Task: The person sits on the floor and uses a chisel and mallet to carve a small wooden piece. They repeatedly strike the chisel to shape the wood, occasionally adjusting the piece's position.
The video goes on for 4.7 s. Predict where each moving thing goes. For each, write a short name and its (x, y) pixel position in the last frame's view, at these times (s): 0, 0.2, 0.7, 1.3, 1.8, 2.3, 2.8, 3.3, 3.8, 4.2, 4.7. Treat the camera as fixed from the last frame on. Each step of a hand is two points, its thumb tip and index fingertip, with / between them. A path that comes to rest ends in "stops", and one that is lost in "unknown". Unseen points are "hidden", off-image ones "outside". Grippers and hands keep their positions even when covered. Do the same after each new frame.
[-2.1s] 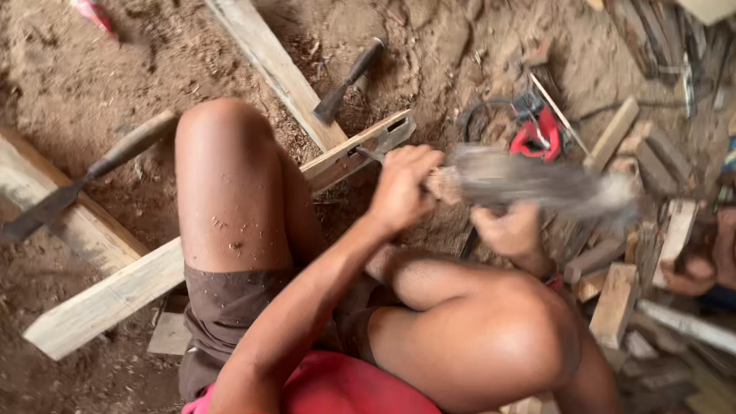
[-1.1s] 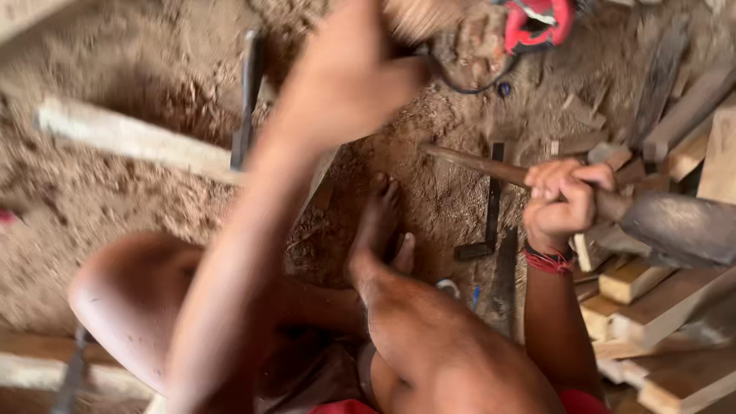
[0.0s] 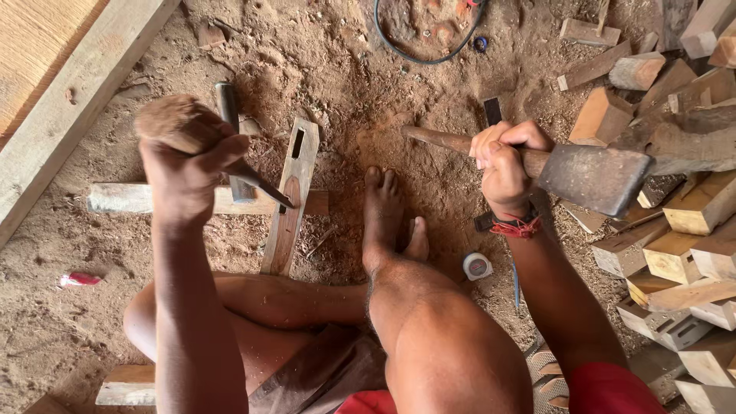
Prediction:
chisel with frayed wooden handle: (213, 149) (199, 152) (318, 187) (303, 183) (302, 178) (273, 240) (252, 305) (195, 213) (291, 178) (293, 196) (293, 125)
adze-style hammer with wooden handle: (538, 163) (533, 162) (555, 181) (671, 136) (427, 135) (518, 110) (522, 132) (523, 134) (633, 155) (388, 153) outside
left hand: (233, 142)/(220, 137) (207, 141)/(197, 136) (337, 206)/(339, 186) (319, 206)/(319, 169) (308, 168)/(304, 143) (291, 213)/(293, 194) (286, 292)/(260, 292) (221, 206)/(207, 193) (312, 194)/(313, 175) (306, 219)/(306, 182) (313, 135)/(319, 104)
right hand: (497, 144)/(506, 149) (496, 142)/(505, 148) (521, 153)/(525, 158) (550, 184)/(541, 145) (373, 153)/(369, 147) (470, 81)/(469, 98) (480, 116)/(485, 120) (485, 115)/(493, 124) (553, 134)/(562, 123) (364, 181)/(355, 148) outside

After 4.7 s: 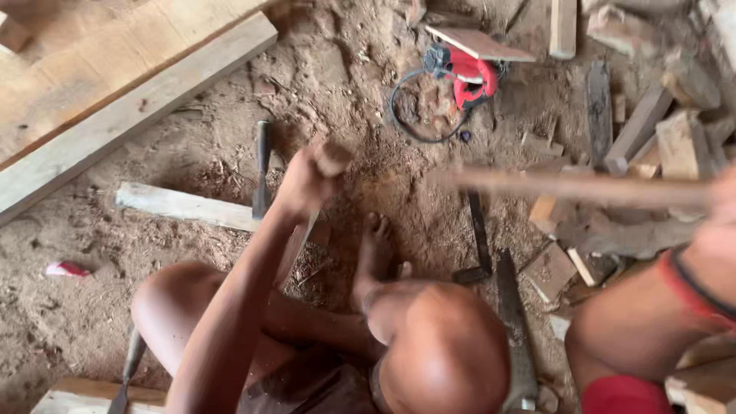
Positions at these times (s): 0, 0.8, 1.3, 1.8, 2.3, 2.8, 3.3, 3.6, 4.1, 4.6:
chisel with frayed wooden handle: (325, 167) (342, 129) (313, 144) (299, 218) (324, 149) (294, 131) (325, 157) (315, 99) (268, 160) (282, 193)
adze-style hammer with wooden handle: (644, 193) (483, 184) (487, 217) (479, 224) (495, 222) (486, 226) (485, 222) (482, 225) (483, 231) (471, 219)
left hand: (340, 177)/(350, 155) (348, 141)/(347, 132) (342, 114)/(343, 109) (291, 175)/(289, 189) (336, 161)/(338, 151) (305, 126)/(300, 135) (342, 160)/(343, 149) (332, 90)/(325, 97) (278, 156)/(266, 144) (300, 194)/(296, 197)
right hand: (719, 189)/(732, 160) (452, 174)/(454, 178) (454, 197)/(461, 202) (446, 205)/(456, 210) (458, 202)/(465, 205) (453, 207)/(463, 209) (453, 201)/(462, 205) (450, 205)/(459, 210) (452, 209)/(460, 215) (443, 200)/(451, 207)

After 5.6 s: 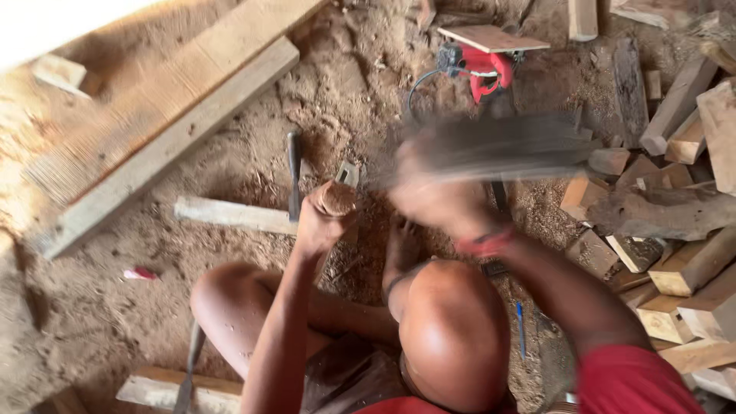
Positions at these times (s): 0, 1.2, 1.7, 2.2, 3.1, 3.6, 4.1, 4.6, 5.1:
chisel with frayed wooden handle: (333, 201) (336, 217) (302, 310) (370, 234) (369, 252) (352, 224) (356, 216) (361, 174) (386, 184)
adze-style hammer with wooden handle: (477, 161) hidden (529, 176) (533, 184) (524, 189) (477, 190) (453, 80) (517, 142) (573, 186)
left hand: (351, 214)/(352, 202) (349, 230)/(342, 192) (322, 291)/(309, 288) (379, 233)/(370, 208) (404, 254)/(387, 239) (363, 223)/(350, 211) (377, 210)/(360, 197) (391, 155)/(373, 144) (421, 146)/(412, 137)

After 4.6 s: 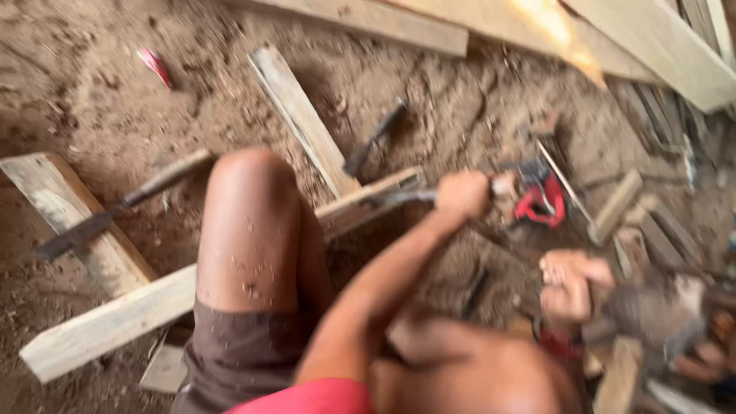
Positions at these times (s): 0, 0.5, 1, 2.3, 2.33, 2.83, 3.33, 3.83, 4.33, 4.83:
chisel with frayed wooden handle: (449, 192) (440, 214) (441, 253) (419, 221) (420, 217) (374, 230) (442, 201) (385, 225) (428, 186) (472, 134)
adze-style hammer with wooden handle: (598, 287) (568, 341) (568, 344) (657, 324) (659, 303) (546, 280) (655, 234) (561, 284) (556, 326) (539, 351)
left hand: (489, 204)/(485, 183) (494, 215)/(493, 202) (465, 284)/(477, 263) (442, 217)/(428, 210) (443, 216)/(430, 207) (449, 219)/(441, 198) (465, 211)/(458, 201) (428, 222)/(440, 203) (433, 199)/(440, 189) (494, 136)/(487, 134)
right hand: (563, 275)/(562, 280) (550, 318)/(551, 314) (554, 316)/(550, 318) (701, 401)/(697, 405) (706, 400)/(700, 404) (518, 276)/(520, 284) (679, 338)/(666, 350) (527, 264)/(522, 280) (546, 304)/(545, 311) (527, 318)/(527, 326)

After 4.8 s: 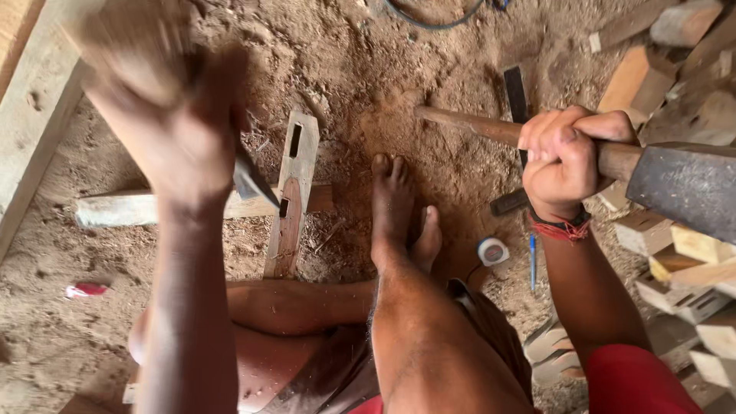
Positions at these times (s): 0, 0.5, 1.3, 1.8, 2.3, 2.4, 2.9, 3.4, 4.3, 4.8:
chisel with frayed wooden handle: (195, 109) (274, 191) (294, 142) (253, 309) (306, 302) (282, 305) (273, 188) (286, 98) (299, 131) (175, 69)
adze-style hammer with wooden handle: (615, 160) (555, 168) (535, 80) (576, 120) (569, 146) (570, 148) (597, 158) (586, 190) (576, 194) (575, 192)
left hand: (219, 64)/(216, 67) (302, 189)/(290, 172) (328, 115)/(306, 82) (255, 306)/(251, 294) (313, 301)/(316, 290) (299, 293)/(295, 284) (330, 96)/(303, 69) (312, 111)/(308, 97) (318, 136)/(313, 128) (221, 27)/(225, 64)
right hand: (569, 128)/(577, 136) (516, 153)/(516, 155) (475, 97)/(453, 104) (531, 97)/(536, 107) (523, 119)/(527, 126) (521, 122)/(525, 129) (547, 122)/(547, 134) (534, 163)/(541, 167) (521, 161)/(531, 166) (524, 159)/(531, 166)

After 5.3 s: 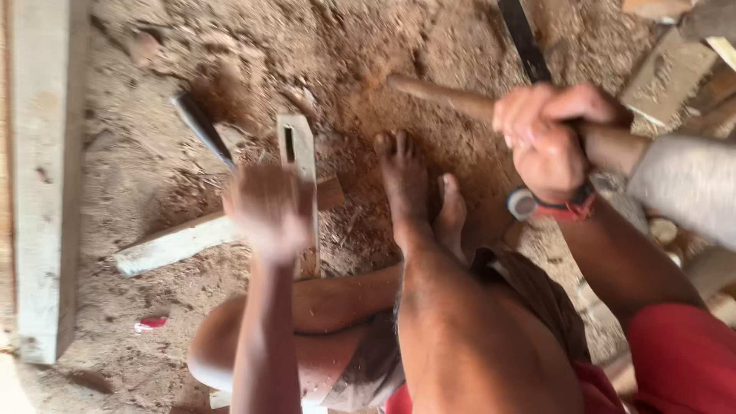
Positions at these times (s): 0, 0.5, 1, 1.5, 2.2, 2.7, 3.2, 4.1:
chisel with frayed wooden handle: (270, 198) (178, 184) (218, 206) (270, 134) (188, 183) (243, 230) (280, 193) (339, 232)
adze-style hammer with wooden handle: (604, 147) (578, 152) (534, 183) (539, 169) (603, 107) (574, 141) (401, 146) (465, 72)
left hand: (294, 167)/(288, 171) (218, 130)/(214, 117) (232, 181)/(231, 193) (290, 126)/(285, 101) (184, 154)/(177, 162) (269, 215)/(260, 203) (308, 193)/(301, 178) (324, 219)/(328, 207)
right hand: (539, 120)/(548, 124) (498, 118)/(514, 127) (473, 147)/(487, 158) (478, 141)/(492, 146) (540, 82)/(550, 85) (514, 121)/(528, 116) (369, 185)/(369, 164) (409, 121)/(409, 114)

